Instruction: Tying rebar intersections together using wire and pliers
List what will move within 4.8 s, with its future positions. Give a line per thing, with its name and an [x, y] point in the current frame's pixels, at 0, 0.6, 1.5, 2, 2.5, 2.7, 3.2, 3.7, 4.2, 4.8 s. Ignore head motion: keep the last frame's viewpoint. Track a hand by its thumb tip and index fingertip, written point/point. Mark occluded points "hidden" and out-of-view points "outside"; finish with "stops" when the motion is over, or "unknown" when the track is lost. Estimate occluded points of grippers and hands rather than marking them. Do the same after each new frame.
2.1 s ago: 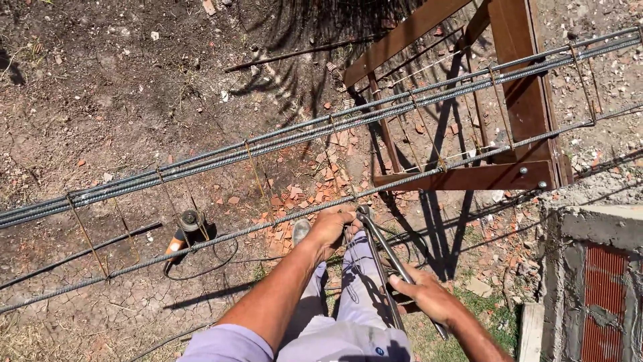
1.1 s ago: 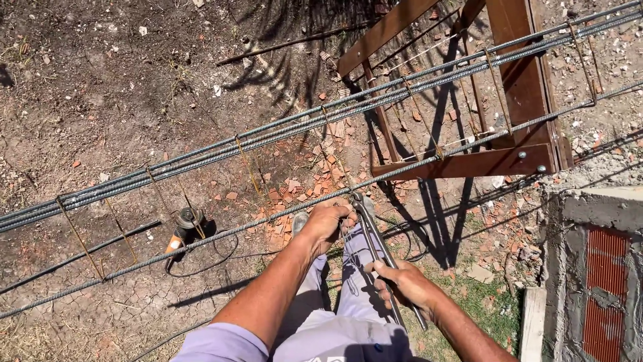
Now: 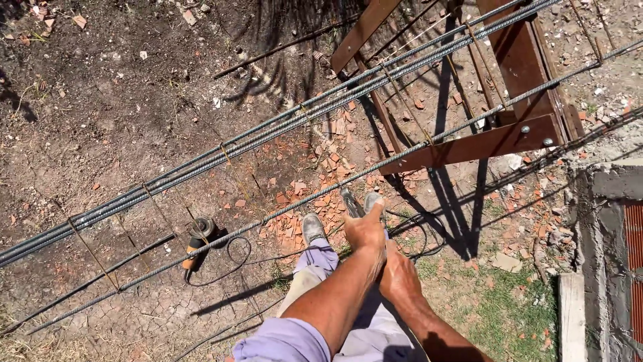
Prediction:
long steel pliers: [366, 227] [371, 245] [350, 258] [350, 263] [365, 257] [363, 253] [377, 252] [395, 321] outside outside
left hand: [378, 199]/[344, 213] [380, 211]/[355, 219] [355, 214]/[351, 231] [360, 221]/[353, 223] [368, 214]/[355, 221] [366, 215]/[362, 219] [361, 214]/[369, 220] [384, 304]/[380, 301] [414, 358]/outside outside
right hand: [386, 260]/[385, 256] [376, 299]/[383, 296] [339, 309]/[355, 306] [345, 308]/[357, 300] [369, 296]/[379, 277] [369, 290]/[372, 280] [402, 296]/[394, 259] [408, 349]/[409, 331] outside outside

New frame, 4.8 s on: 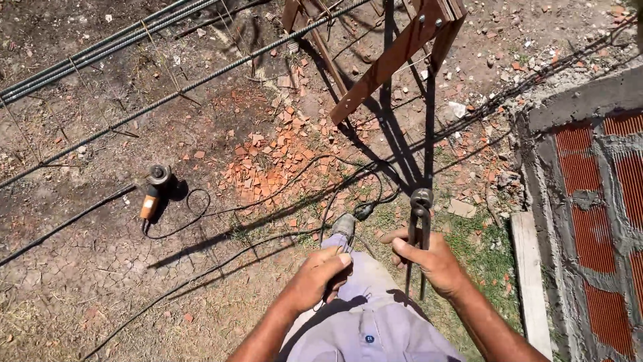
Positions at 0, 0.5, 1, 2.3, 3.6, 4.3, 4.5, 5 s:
long steel pliers: [418, 241] [371, 284] [454, 277] outside [525, 92] [384, 19] [369, 19] [370, 14]
bunch of thin tie wires: [340, 263] [335, 336] [434, 326] outside [432, 187] [258, 105] [249, 109] [280, 84]
left hand: [350, 257]/[341, 274] [334, 348]/[344, 339] [433, 337]/[431, 320] outside [430, 191]/[426, 212] [260, 101]/[270, 111] [250, 100]/[253, 111] [269, 79]/[277, 94]
right hand: [395, 244]/[384, 241] [352, 294]/[366, 297] [450, 296]/[455, 294] outside [520, 105]/[535, 109] [364, 8]/[370, 22] [350, 4]/[355, 12] outside/[354, 6]

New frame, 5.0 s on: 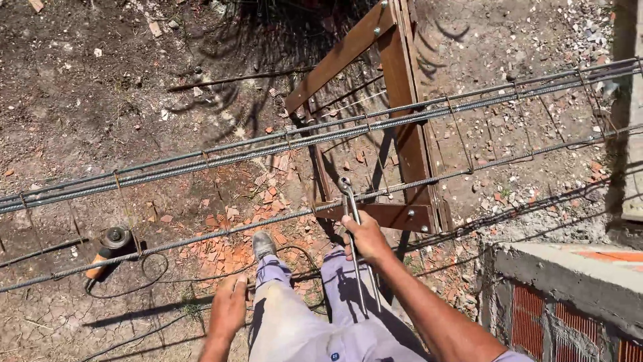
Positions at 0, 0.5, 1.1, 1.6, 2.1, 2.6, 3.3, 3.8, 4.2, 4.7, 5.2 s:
long steel pliers: [358, 241] [360, 218] [334, 211] [328, 209] [331, 218] [320, 201] [334, 226] [331, 221] [343, 218] [334, 218] [324, 224]
bunch of thin tie wires: [253, 269] [291, 250] [298, 228] [308, 220] [310, 217] [308, 214] [312, 220] [306, 222] [310, 218] stops
left hand: [240, 276]/[247, 278] [282, 244]/[287, 234] [297, 227]/[303, 222] [306, 221]/[311, 213] [309, 216]/[312, 215] [305, 214]/[306, 203] [309, 214]/[311, 215] [313, 219]/[307, 227] [312, 214]/[307, 220] [309, 215]/[306, 219] [307, 215]/[306, 218]
right hand: [345, 218]/[344, 220] [344, 207]/[347, 204] [317, 214]/[320, 211] [306, 211]/[316, 204] [308, 208]/[320, 203] [303, 181]/[305, 181] [312, 225]/[318, 220] [328, 222]/[328, 217] [324, 219]/[332, 203] [312, 198]/[313, 202] [314, 197]/[306, 197]

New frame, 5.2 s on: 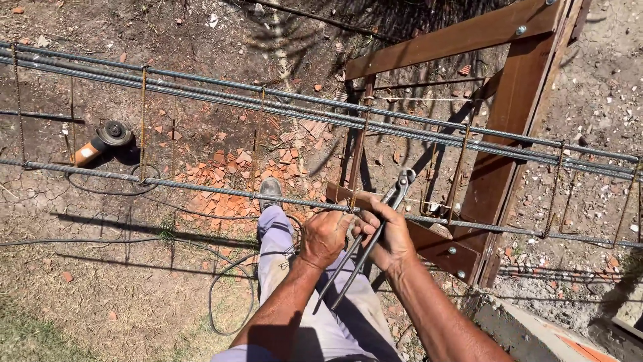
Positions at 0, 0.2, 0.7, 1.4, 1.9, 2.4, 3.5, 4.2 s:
long steel pliers: [369, 235] [371, 237] [374, 235] [364, 213] [371, 215] [366, 218] [333, 302] [318, 286]
bunch of thin tie wires: [350, 217] [348, 217] [346, 219] [342, 229] [310, 269] [319, 275] [314, 255] hidden
left hand: [348, 213]/[344, 215] [352, 213]/[342, 223] [344, 214]/[346, 220] [345, 237]/[338, 218] [346, 228]/[345, 219] [343, 235]/[346, 230] [335, 240]/[341, 230] [341, 241]/[323, 230]
right hand: [370, 200]/[359, 195] [377, 198]/[364, 195] [351, 212]/[354, 206] [351, 209]/[360, 209] [357, 217]/[366, 207] [350, 219]/[363, 206] [328, 314]/[326, 287] [302, 288]/[300, 290]

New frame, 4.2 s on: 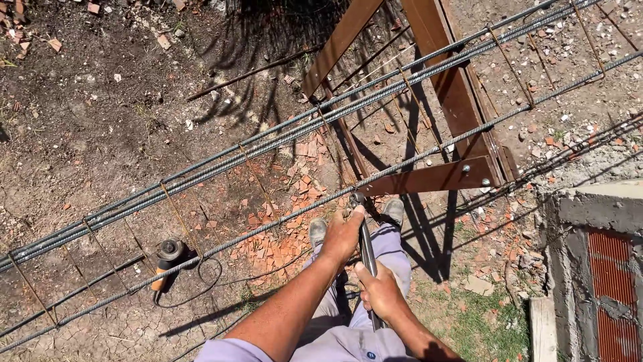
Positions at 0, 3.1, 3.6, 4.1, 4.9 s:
long steel pliers: [368, 255] hidden hidden [436, 241] [519, 271]

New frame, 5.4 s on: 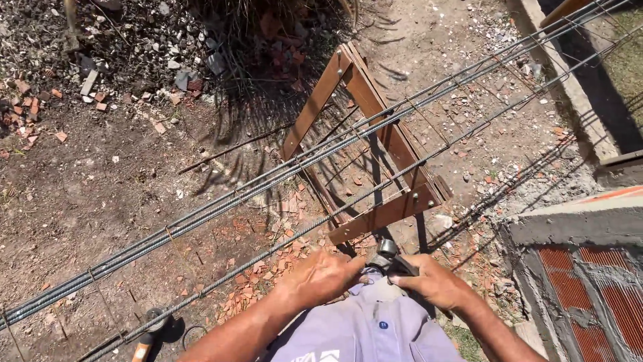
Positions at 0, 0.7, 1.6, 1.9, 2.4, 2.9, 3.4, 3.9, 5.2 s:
long steel pliers: [406, 266] [436, 277] [446, 295] [443, 270] [459, 196] [449, 187] [433, 199] [467, 176] [489, 167]
bunch of thin tie wires: hidden [377, 268] [354, 276] [364, 271] [405, 227] hidden hidden hidden hidden
left hand: [345, 275]/[352, 275] [356, 271]/[354, 271] [325, 279]/[323, 275] [344, 272]/[329, 280] [397, 241]/[393, 247] [367, 217]/[371, 218] [374, 210]/[372, 211] [385, 197]/[383, 202] [377, 178]/[367, 179]
right hand: [392, 280]/[388, 279] [415, 275]/[411, 276] [432, 310]/[451, 307] [435, 283]/[447, 278] [454, 210]/[464, 207] [427, 170]/[429, 169] [414, 189]/[412, 193] [450, 156]/[447, 165] [467, 150]/[465, 159]

